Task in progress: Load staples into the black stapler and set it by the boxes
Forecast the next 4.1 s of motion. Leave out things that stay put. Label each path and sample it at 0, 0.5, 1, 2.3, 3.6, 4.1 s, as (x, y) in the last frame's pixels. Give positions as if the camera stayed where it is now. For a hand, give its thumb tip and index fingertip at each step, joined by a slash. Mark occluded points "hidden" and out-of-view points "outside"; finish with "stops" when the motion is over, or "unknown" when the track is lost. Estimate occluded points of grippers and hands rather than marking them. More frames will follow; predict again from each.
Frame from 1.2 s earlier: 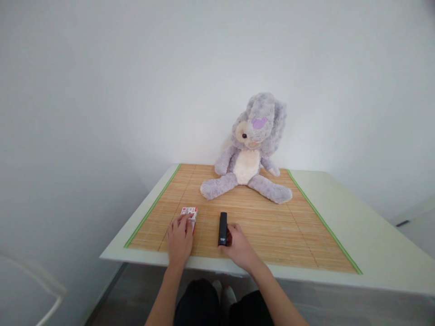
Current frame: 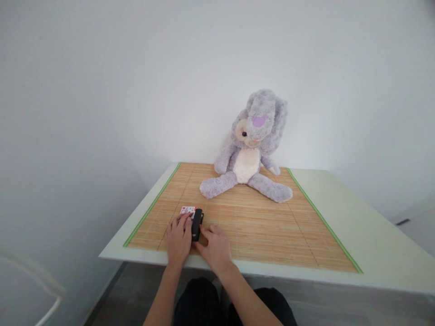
left hand: (188, 221)/(191, 214) (188, 220)/(191, 214) (188, 222)/(191, 214) (189, 221)/(190, 213) (242, 232)/(237, 214) (242, 231)/(237, 214)
right hand: (196, 243)/(199, 226) (196, 243)/(199, 226) (197, 244)/(199, 226) (278, 228)/(277, 220) (247, 232)/(253, 216) (247, 232)/(252, 216)

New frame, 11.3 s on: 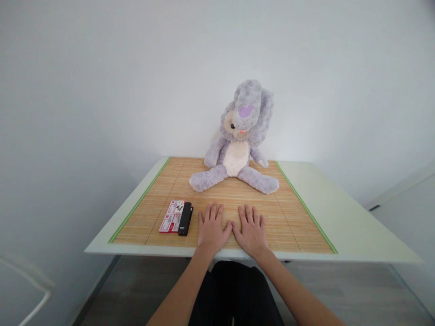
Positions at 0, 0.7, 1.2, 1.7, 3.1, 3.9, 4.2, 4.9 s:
black stapler: (186, 218) (186, 218) (186, 218) (186, 218) (186, 218) (215, 197) (227, 202) (223, 204)

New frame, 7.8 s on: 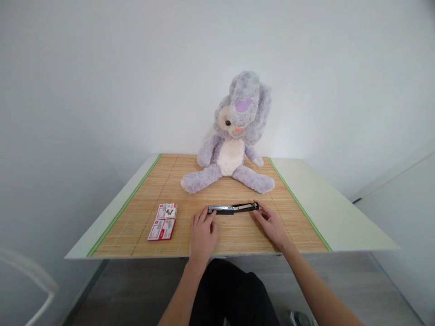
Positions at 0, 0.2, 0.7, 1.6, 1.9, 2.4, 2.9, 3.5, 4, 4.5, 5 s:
red and white staple box: (167, 229) (167, 229) (178, 233) (228, 228) (231, 228) (219, 229) (226, 228) (227, 230) (223, 230) stops
strip of silver staples: hidden hidden hidden hidden (222, 228) (227, 226) (232, 224) hidden hidden (221, 225) (220, 214)
left hand: (213, 222)/(218, 211) (208, 223)/(213, 214) (180, 239)/(181, 227) (222, 238)/(221, 223) (220, 236)/(219, 224) (221, 237)/(218, 225) (220, 237)/(218, 225) (220, 237)/(220, 225) (220, 235)/(218, 224) (212, 219)/(208, 204) (215, 223)/(214, 213)
right hand: (256, 212)/(256, 201) (257, 212)/(256, 202) (261, 212)/(264, 200) (236, 234)/(236, 223) (239, 234)/(235, 225) (222, 230)/(221, 230) (236, 227)/(236, 227) (239, 236)/(236, 226) (231, 237)/(229, 225) (221, 228)/(219, 225) (224, 217)/(222, 216)

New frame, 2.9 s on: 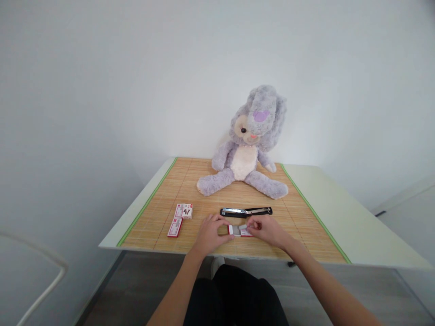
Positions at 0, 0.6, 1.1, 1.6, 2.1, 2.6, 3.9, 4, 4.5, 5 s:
strip of silver staples: (245, 226) hidden hidden (234, 227) (234, 216) stops
left hand: (234, 238)/(232, 227) (235, 238)/(234, 227) (234, 236)/(232, 225) (226, 220)/(222, 206) (229, 224)/(228, 215) stops
right hand: (249, 229)/(249, 230) (252, 239)/(249, 229) (245, 239)/(242, 227) (235, 230)/(232, 227) (238, 219)/(236, 218) (237, 218)/(236, 215) (276, 222)/(274, 213) (277, 221)/(274, 215) (265, 213)/(261, 207) (249, 211)/(247, 205)

